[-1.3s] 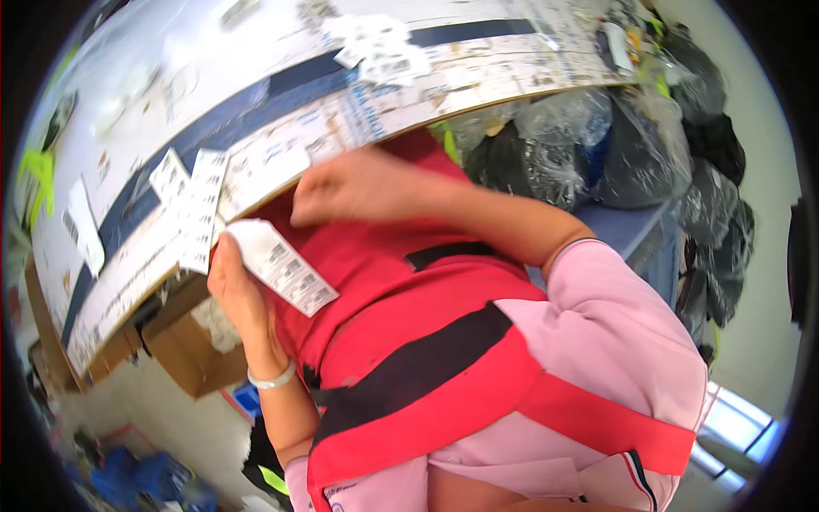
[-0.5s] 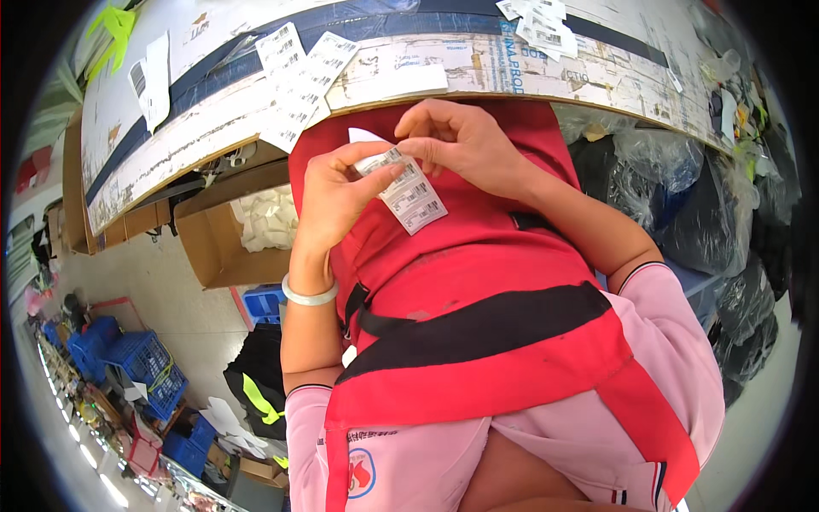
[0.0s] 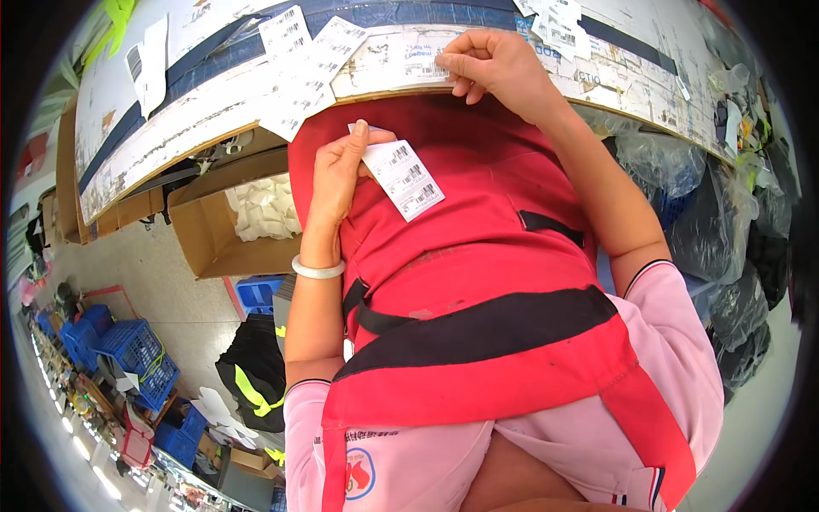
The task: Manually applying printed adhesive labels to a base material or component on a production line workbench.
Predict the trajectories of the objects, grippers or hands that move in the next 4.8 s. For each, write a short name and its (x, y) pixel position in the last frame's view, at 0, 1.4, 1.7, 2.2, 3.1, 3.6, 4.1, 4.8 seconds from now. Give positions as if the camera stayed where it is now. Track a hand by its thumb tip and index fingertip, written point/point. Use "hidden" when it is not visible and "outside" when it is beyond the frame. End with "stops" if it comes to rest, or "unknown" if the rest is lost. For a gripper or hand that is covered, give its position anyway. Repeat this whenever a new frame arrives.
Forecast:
white label backing strip: (397, 170) (398, 168) (390, 168) (397, 149) (391, 165) (392, 165) (392, 166) (383, 165)
barcode sticker: (424, 69) (427, 68) (547, 36) hidden hidden hidden hidden hidden
barcode sticker: (394, 157) (395, 155) (386, 161) (404, 137) (418, 65) (415, 69) (414, 70) (539, 21)
barcode sticker: (417, 198) (419, 196) (411, 201) (423, 182) (411, 198) (411, 198) (411, 198) (401, 201)
small white card tag: (417, 67) (423, 68) (544, 34) hidden hidden hidden hidden hidden
small white card tag: hidden hidden (421, 70) (421, 70) (421, 70) (421, 70) (421, 70) (534, 20)
left hand: (361, 123)/(391, 136) (361, 121)/(391, 135) (369, 143)/(379, 122) (390, 140)/(391, 120) (371, 132)/(394, 144) (374, 133)/(394, 144) (373, 133)/(393, 142) (362, 139)/(381, 139)
right hand: (442, 59)/(442, 64) (444, 55)/(447, 63) (566, 33)/(570, 37) (425, 159)/(428, 162) (434, 53)/(440, 60) (430, 58)/(436, 65) (426, 58)/(434, 66) (557, 25)/(557, 29)

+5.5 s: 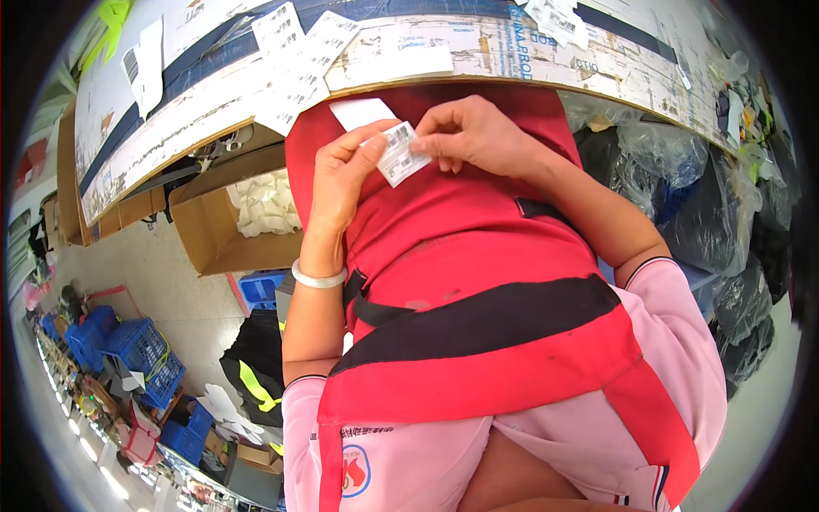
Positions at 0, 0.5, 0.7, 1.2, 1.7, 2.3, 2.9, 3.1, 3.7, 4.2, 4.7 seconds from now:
white label backing strip: (386, 141) (388, 138) (383, 157) (383, 157) (384, 157) (384, 154) (386, 148) (384, 139) (380, 137) (385, 152) (383, 149)
barcode sticker: (397, 141) (402, 132) (406, 71) (405, 61) (415, 57) (427, 51) hidden hidden hidden hidden hidden
barcode sticker: (404, 166) (413, 156) (399, 191) (400, 190) (400, 190) (399, 187) (402, 169) (401, 161) (396, 151) (413, 69) (408, 62)
left hand: (387, 139)/(391, 124) (376, 141)/(397, 150) (365, 127)/(393, 147) (377, 133)/(395, 147) (377, 134)/(395, 148) (373, 132)/(394, 144) (388, 154)/(390, 137) (387, 141)/(390, 125) (397, 155)/(403, 152) (371, 138)/(402, 150) (376, 133)/(400, 151)
right hand: (418, 155)/(422, 157) (418, 116)/(419, 118) (426, 59)/(427, 65) (419, 48)/(425, 55) unknown

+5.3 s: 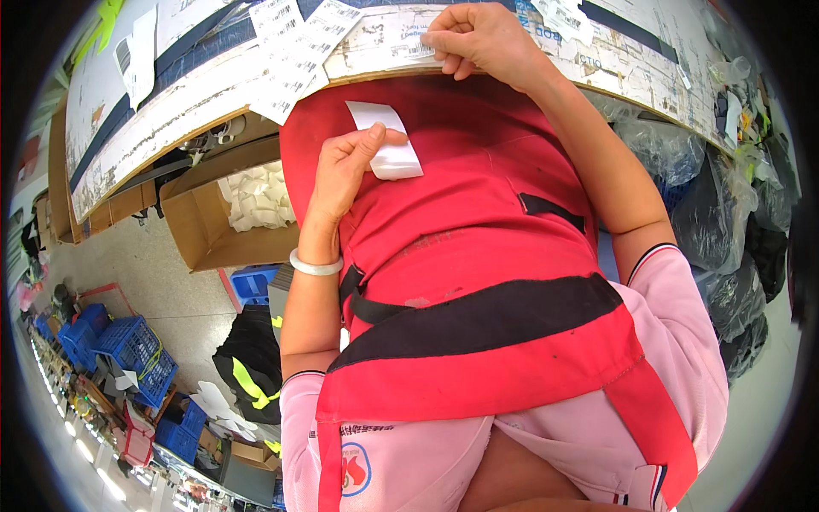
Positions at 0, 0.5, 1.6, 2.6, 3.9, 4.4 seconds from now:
white label backing strip: (387, 137) (388, 136) (380, 141) (268, 216) hidden hidden
white label backing strip: (306, 59) (306, 59) (306, 59) (306, 59) (367, 135) (359, 128)
barcode sticker: hidden hidden hidden hidden (364, 78) (382, 66)
small white card tag: hidden hidden (461, 25) (492, 45) stops

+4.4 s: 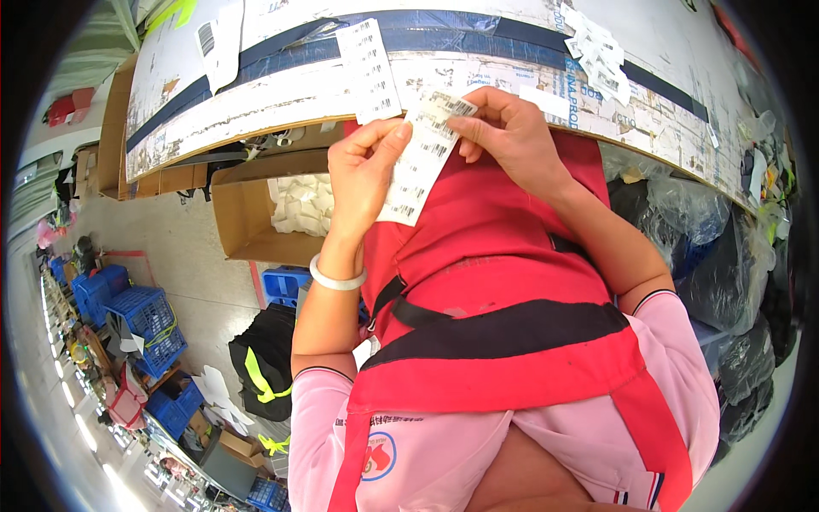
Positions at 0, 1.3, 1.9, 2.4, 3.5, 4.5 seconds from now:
white label backing strip: (421, 156) (425, 179) (422, 190) (424, 191) (419, 195) (415, 194)
barcode sticker: (448, 106) (423, 130) (423, 146) (434, 150) (508, 54) (555, 65)
left hand: (404, 130)/(411, 127) (433, 140)/(438, 134) (439, 145)/(439, 139) (447, 156)/(441, 145) (425, 161)/(430, 158) (422, 158)/(426, 158)
right hand: (457, 124)/(451, 116) (457, 131)/(455, 133) (461, 145)/(450, 147) (464, 146)/(458, 152) (532, 88)/(531, 68) (574, 91)/(573, 76)

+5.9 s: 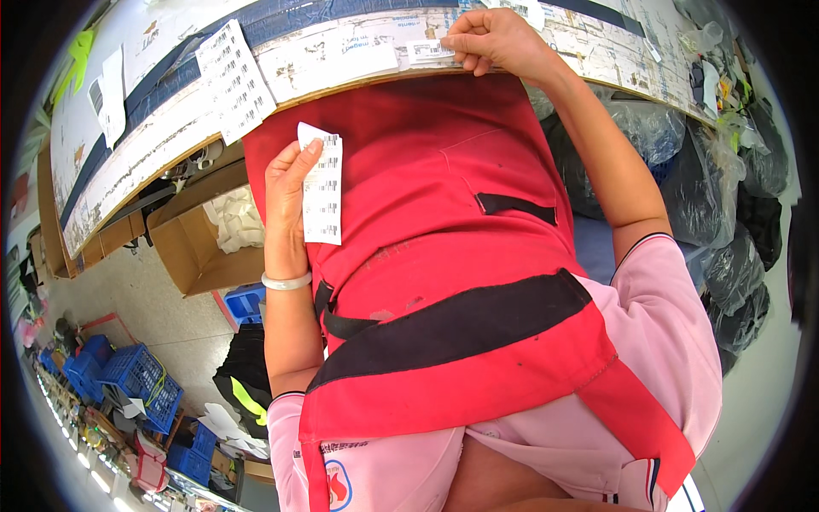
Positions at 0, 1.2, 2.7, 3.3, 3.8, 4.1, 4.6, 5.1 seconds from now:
barcode sticker: (324, 142) (320, 145) (326, 141) (361, 67) stops
left hand: (317, 145)/(322, 143) (315, 145)/(322, 144) (307, 129)/(328, 136) (297, 125)/(316, 132) unknown
right hand: (451, 43)/(453, 49) (458, 30)/(461, 38) (351, 142)/(352, 134) (377, 51)/(381, 56) (369, 47)/(376, 52) (367, 48)/(376, 54) stops

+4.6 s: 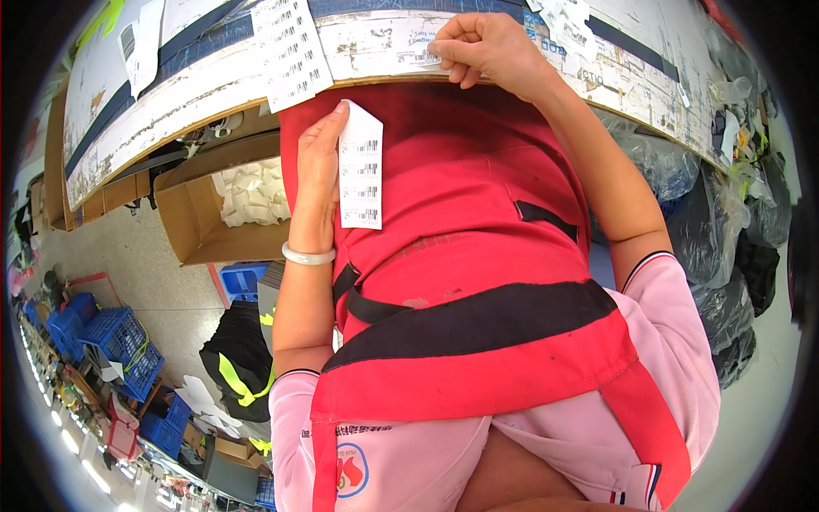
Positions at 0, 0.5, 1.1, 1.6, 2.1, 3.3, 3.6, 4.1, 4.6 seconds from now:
white label backing strip: (361, 165) (358, 165) (358, 169) (383, 153) (391, 167) (387, 161) (385, 160) (383, 163) hidden
barcode sticker: (417, 58) (417, 59) (555, 30) hidden hidden hidden hidden hidden hidden
barcode sticker: (362, 146) (360, 147) (359, 155) (380, 140) (380, 142) (420, 60) stops
small white card tag: (416, 59) (413, 59) (549, 27) hidden hidden hidden hidden hidden hidden
left hand: (342, 106)/(358, 116) (342, 106)/(358, 116) (332, 114)/(356, 117) (343, 96)/(364, 88) (397, 154)/(397, 134) (360, 113)/(383, 126) stops
right hand: (433, 45)/(439, 52) (429, 47)/(436, 52) (570, 39)/(583, 39) (403, 155)/(405, 159) (409, 128)/(409, 133) (433, 48)/(440, 55) stops

